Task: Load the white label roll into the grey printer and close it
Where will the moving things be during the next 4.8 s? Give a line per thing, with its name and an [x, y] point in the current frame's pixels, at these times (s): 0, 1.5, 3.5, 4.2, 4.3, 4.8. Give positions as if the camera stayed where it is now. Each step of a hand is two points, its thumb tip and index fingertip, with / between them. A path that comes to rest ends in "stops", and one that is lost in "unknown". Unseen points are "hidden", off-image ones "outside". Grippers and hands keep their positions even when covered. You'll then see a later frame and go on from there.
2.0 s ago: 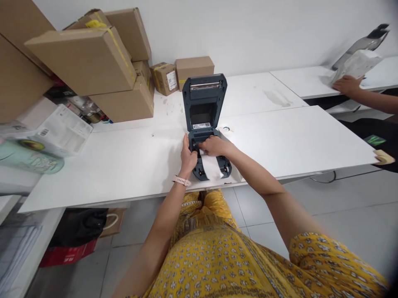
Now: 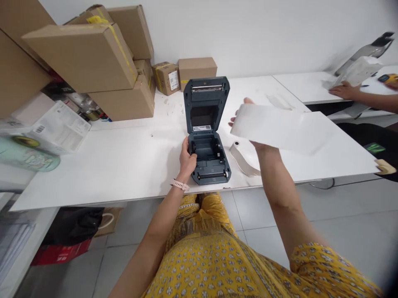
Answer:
grey label printer: [207, 142] [207, 140] [209, 153] stops

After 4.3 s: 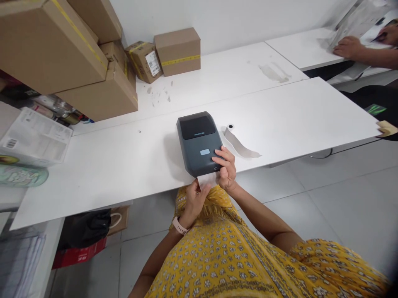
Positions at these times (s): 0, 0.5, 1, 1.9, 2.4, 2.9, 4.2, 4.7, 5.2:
grey label printer: [200, 143] [201, 146] [200, 150] [203, 152] [201, 149] [202, 146] [195, 125] [196, 133] [198, 130]
large white label roll: hidden hidden hidden hidden hidden hidden [196, 146] [214, 115] [212, 120]
left hand: [210, 183]/[208, 184] [213, 183]/[211, 181] [218, 204]/[215, 205] [192, 177]/[181, 159] [186, 177]/[180, 161] unknown
right hand: [223, 169]/[210, 159] [225, 169]/[210, 160] [203, 164]/[202, 153] [233, 166]/[223, 148] [230, 164]/[224, 149] [234, 163]/[225, 145] [197, 150]/[185, 137] [224, 123]/[208, 92] [217, 125]/[209, 110]

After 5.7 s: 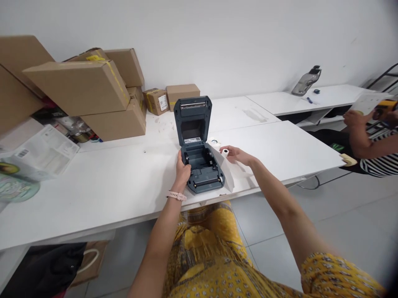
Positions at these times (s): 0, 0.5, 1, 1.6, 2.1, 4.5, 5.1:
grey label printer: [199, 151] [199, 147] [199, 149] [199, 148] [198, 148] [202, 161] [202, 163]
small white paper roll: [225, 154] [200, 158] [205, 163] [199, 163] [200, 165] hidden hidden
left hand: [192, 165]/[181, 149] [192, 165]/[181, 149] [192, 166]/[181, 149] [191, 166]/[181, 149] [194, 165]/[181, 148] [203, 189]/[187, 176] [217, 187]/[216, 204]
right hand: [227, 157]/[222, 149] [202, 161]/[192, 156] [197, 166]/[192, 161] [203, 188]/[196, 179] [201, 202]/[196, 181] [221, 179]/[211, 169] [222, 179]/[210, 171]

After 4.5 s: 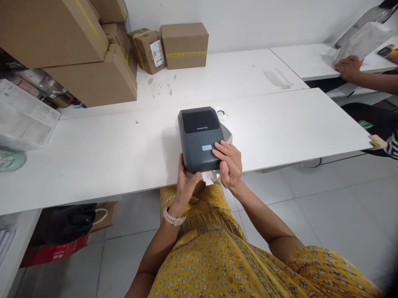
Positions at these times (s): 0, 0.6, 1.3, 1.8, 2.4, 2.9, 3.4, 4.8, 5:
grey label printer: [201, 139] [201, 141] [200, 141] [205, 137] [198, 122] stops
large white label roll: [221, 118] [221, 118] [221, 118] [221, 118] [221, 118] [221, 118] hidden [234, 108] [234, 103]
small white paper roll: hidden hidden hidden hidden [200, 141] [199, 141] hidden hidden [230, 131]
left hand: [200, 172]/[184, 154] [218, 171]/[214, 188] [183, 176]/[188, 175] [182, 161]/[172, 138] [192, 141]/[180, 124] [189, 142]/[176, 123] [184, 144]/[177, 123] stops
right hand: [223, 162]/[212, 150] [224, 162]/[211, 152] [203, 153]/[204, 152] [231, 157]/[233, 131] [204, 50]/[216, 10] [200, 135]/[192, 136] unknown

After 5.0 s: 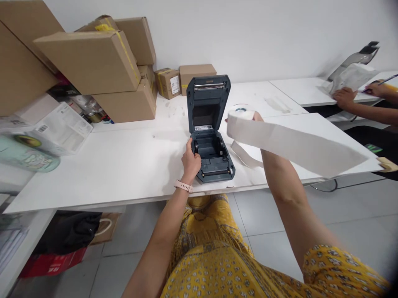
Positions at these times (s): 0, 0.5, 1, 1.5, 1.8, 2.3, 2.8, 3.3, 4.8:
grey label printer: [210, 138] [209, 135] [210, 137] [212, 139] [213, 140] [213, 153] stops
large white label roll: [240, 123] [207, 148] [208, 148] [208, 148] [209, 150] hidden hidden hidden hidden
left hand: [196, 156]/[192, 137] [196, 156]/[192, 137] [195, 156]/[197, 136] [198, 169]/[210, 157] [216, 181]/[223, 171] [226, 206]/[235, 201] [206, 185]/[206, 192] [217, 190]/[211, 203] [217, 181]/[215, 194]
right hand: [235, 124]/[232, 113] [202, 158]/[197, 144] [226, 67]/[216, 59] [233, 89]/[214, 88] [236, 116]/[219, 104] [230, 168]/[218, 156] [230, 159]/[217, 153] [228, 163]/[216, 156] [226, 162]/[231, 148]

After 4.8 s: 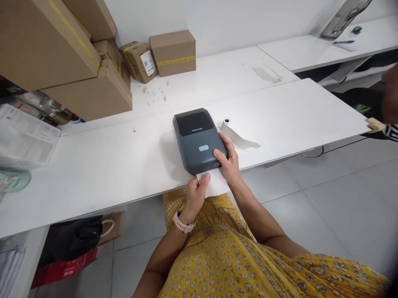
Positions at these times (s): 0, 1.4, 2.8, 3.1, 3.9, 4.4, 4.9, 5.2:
grey label printer: [199, 141] [199, 140] [198, 141] [199, 138] [194, 123] [195, 123] [199, 137] [199, 135]
large white label roll: hidden hidden hidden hidden [194, 138] [201, 134] [254, 104] [230, 102]
left hand: [207, 173]/[207, 185] [194, 170]/[176, 150] unknown
right hand: [214, 150]/[218, 133] [224, 156]/[218, 139] [224, 159]/[222, 140] [227, 155]/[222, 133] [198, 137]/[190, 127] [212, 146]/[188, 124] [243, 110]/[245, 84] [221, 104]/[230, 86]

